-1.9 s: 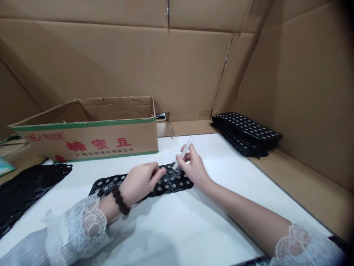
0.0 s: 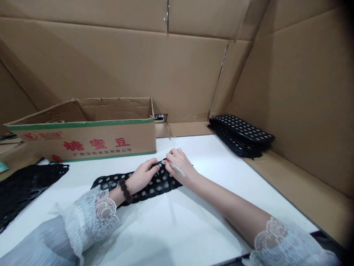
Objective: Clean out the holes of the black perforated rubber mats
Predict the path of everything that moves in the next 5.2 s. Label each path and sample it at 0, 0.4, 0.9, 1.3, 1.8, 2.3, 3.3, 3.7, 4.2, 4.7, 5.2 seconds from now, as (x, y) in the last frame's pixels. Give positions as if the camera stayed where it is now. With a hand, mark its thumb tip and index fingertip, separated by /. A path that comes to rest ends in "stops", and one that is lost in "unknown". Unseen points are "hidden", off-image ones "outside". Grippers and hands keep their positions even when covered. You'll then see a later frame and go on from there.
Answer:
black perforated rubber mat: (142, 183) (145, 185) (144, 185) (143, 185) (143, 185) (141, 185) (139, 184) (141, 184) (135, 181) (132, 180) (132, 180)
white pen-shaped tool: (176, 168) (182, 164) (182, 165) (181, 165) (180, 163) (180, 165) (174, 172) (183, 160) (183, 164) (183, 166) (180, 170)
left hand: (160, 165)/(159, 170) (164, 172)/(161, 172) (163, 173)/(160, 175) (163, 172)/(160, 175) (161, 170)/(158, 172) (162, 178)/(159, 173) (160, 173)/(160, 175) (162, 177)/(161, 172) (156, 166)/(152, 168) (160, 166)/(160, 168) (160, 164)/(160, 168)
right hand: (167, 161)/(168, 164) (172, 165)/(177, 172) (171, 165)/(177, 172) (170, 165)/(175, 173) (171, 162)/(175, 168) (170, 166)/(174, 173) (166, 165)/(168, 170) (172, 158)/(178, 167) (172, 161)/(176, 170) (173, 160)/(178, 169) (168, 165)/(173, 171)

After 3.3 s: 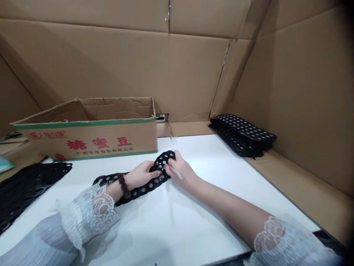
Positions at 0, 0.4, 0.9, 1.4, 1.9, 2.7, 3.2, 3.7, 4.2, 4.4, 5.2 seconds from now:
black perforated rubber mat: (140, 183) (143, 182) (136, 179) (134, 179) (133, 179) (133, 179) stops
white pen-shaped tool: (175, 171) (184, 159) (183, 163) (183, 165) (180, 169) (180, 169) (176, 174) (180, 165) (180, 168) (180, 170) (178, 167)
left hand: (161, 172)/(161, 174) (163, 175)/(161, 171) (157, 165)/(153, 167) (161, 165)/(161, 167) (161, 164)/(161, 167) (160, 164)/(160, 167) (159, 164)/(160, 168) (156, 162)/(157, 165) (160, 170)/(157, 164) (160, 170)/(157, 162) (160, 168)/(157, 159)
right hand: (167, 164)/(169, 169) (173, 157)/(178, 166) (173, 160)/(177, 169) (174, 160)/(179, 168) (169, 164)/(174, 170) (168, 162)/(174, 168) (165, 164)/(168, 169) (170, 163)/(175, 168) stops

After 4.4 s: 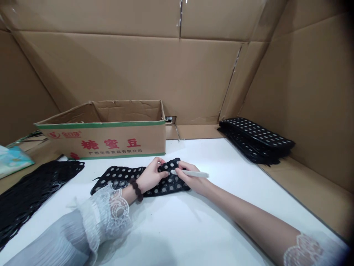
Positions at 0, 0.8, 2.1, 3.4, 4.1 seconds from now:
white pen-shaped tool: (190, 174) (187, 171) (182, 184) (183, 183) (199, 165)
left hand: (169, 173)/(166, 165) (168, 170)/(166, 162) (170, 177)/(167, 177) (170, 177)/(165, 178) (169, 170)/(167, 163)
right hand: (177, 169)/(184, 175) (177, 168)/(184, 173) (174, 174)/(175, 177) (173, 174)/(174, 177) (188, 157)/(191, 160)

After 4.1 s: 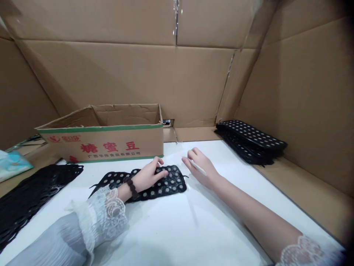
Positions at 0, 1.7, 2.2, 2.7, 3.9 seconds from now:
white pen-shaped tool: (196, 166) (193, 175) stops
clear plastic water bottle: hidden hidden hidden (101, 174) (173, 235)
white and green bottle cap: hidden hidden hidden (52, 131) (79, 198)

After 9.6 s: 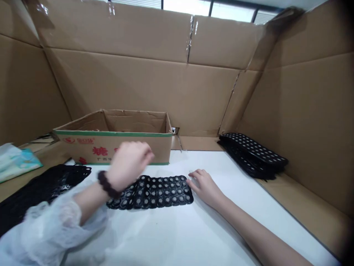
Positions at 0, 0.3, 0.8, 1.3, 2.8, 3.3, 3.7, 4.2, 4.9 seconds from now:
white pen-shaped tool: hidden (190, 177) (190, 177) hidden (203, 184) (196, 183) (197, 181) (194, 186) (192, 184)
left hand: (157, 159)/(154, 155) (173, 188)/(172, 177) (165, 186)/(172, 177) (167, 185)/(173, 182) (176, 178)/(173, 184) (176, 179)/(173, 185) (175, 179)/(176, 184) (175, 179)/(172, 185) (173, 177)/(169, 183)
right hand: (189, 180)/(188, 178) (191, 182)/(187, 171) (188, 171)/(183, 174) (183, 180)/(188, 189) (193, 175)/(188, 174) (187, 176)/(189, 182) (188, 172)/(192, 181) (185, 177)/(189, 183) (184, 176)/(186, 181)

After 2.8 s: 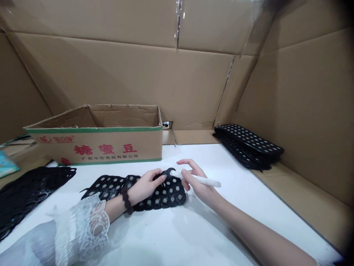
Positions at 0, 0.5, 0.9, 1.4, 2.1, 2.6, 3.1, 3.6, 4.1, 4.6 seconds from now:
white pen-shaped tool: (196, 179) (190, 178) (191, 176) (188, 182) (186, 179) (191, 177) (191, 180) (189, 180) (181, 188) (187, 181)
left hand: (167, 175)/(165, 181) (168, 176)/(165, 182) (166, 176)/(168, 180) (166, 176)/(164, 182) (165, 174)/(161, 180) (169, 184)/(166, 184) (168, 182)/(167, 184) (168, 182)/(165, 185) (166, 179)/(166, 181) (165, 185)/(162, 181)
right hand: (184, 171)/(180, 170) (179, 172)/(181, 178) (181, 168)/(185, 177) (177, 173)/(181, 179) (176, 172)/(178, 177) (179, 173)/(185, 177) (179, 174)/(184, 180) (178, 175)/(183, 180) (172, 176)/(176, 180) (176, 175)/(180, 180)

